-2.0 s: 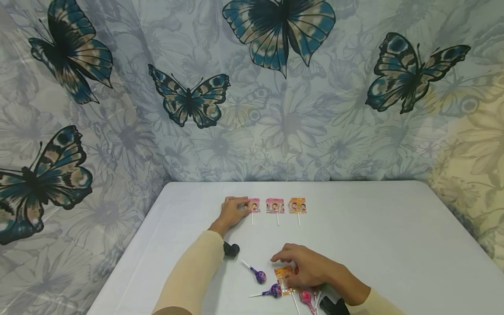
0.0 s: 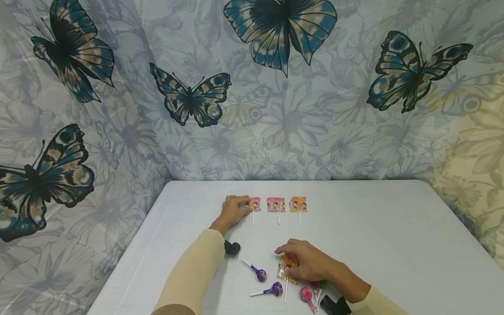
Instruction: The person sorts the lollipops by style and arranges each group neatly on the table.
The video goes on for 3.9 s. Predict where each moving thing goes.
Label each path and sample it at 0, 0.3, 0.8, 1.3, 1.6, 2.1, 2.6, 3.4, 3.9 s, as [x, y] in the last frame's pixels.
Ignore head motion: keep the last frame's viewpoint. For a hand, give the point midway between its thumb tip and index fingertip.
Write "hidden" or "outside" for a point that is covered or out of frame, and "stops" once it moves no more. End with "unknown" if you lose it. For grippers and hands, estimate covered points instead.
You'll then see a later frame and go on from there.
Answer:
orange flat-wrapped lollipop: [287, 271] [288, 269] [288, 269] [288, 268] [288, 268] [290, 264] [287, 263] [288, 254] [290, 247]
right hand: [286, 265] [286, 264] [286, 263] [286, 259] [286, 259] [290, 257] [290, 256] [293, 249] [295, 243]

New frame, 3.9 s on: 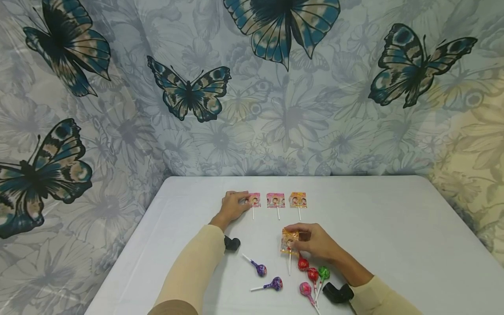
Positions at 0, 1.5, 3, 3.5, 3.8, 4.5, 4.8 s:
orange flat-wrapped lollipop: [291, 243] [311, 211] [321, 200] stops
right hand: [295, 239] [318, 205] [328, 194] stops

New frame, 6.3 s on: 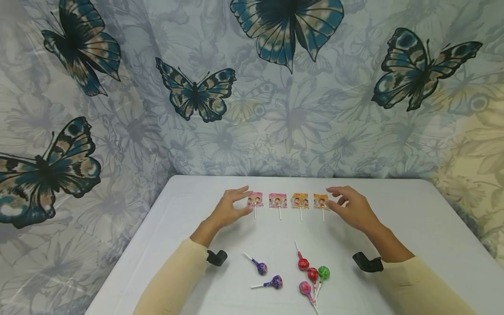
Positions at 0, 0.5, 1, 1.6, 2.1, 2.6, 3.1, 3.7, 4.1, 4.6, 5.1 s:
purple round lollipop: [259, 267] [259, 267] [259, 267] [259, 267] [259, 267] [260, 266] [260, 266] [260, 266] [260, 266] [251, 247] [246, 236]
left hand: [259, 201] [262, 219] [269, 240] [271, 257] [271, 264] [270, 268] [271, 270] [271, 269] [271, 268] [262, 249] [256, 233]
right hand: [335, 197] [335, 212] [331, 232] [327, 248] [326, 257] [326, 268] [328, 273] stops

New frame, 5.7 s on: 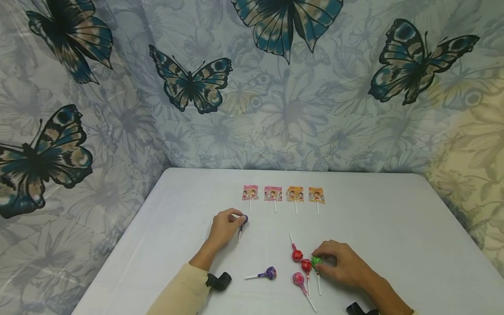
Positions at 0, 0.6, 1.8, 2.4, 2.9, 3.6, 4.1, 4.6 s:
green round lollipop: [317, 264] [316, 264] [316, 264] [315, 264] [316, 264] [315, 250] [294, 231] [280, 224]
right hand: [320, 264] [320, 264] [320, 264] [320, 263] [320, 263] [320, 248] [300, 229] [286, 223]

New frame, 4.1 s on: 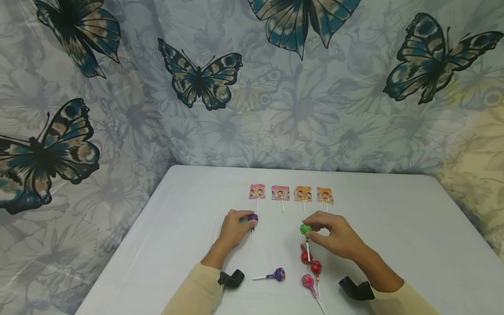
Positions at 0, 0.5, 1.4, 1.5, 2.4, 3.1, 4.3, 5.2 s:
green round lollipop: [306, 233] [291, 225] [274, 221] [274, 221] [267, 220] stops
right hand: [311, 230] [297, 224] [279, 220] [279, 219] [274, 218] [273, 220] [276, 220] [278, 217]

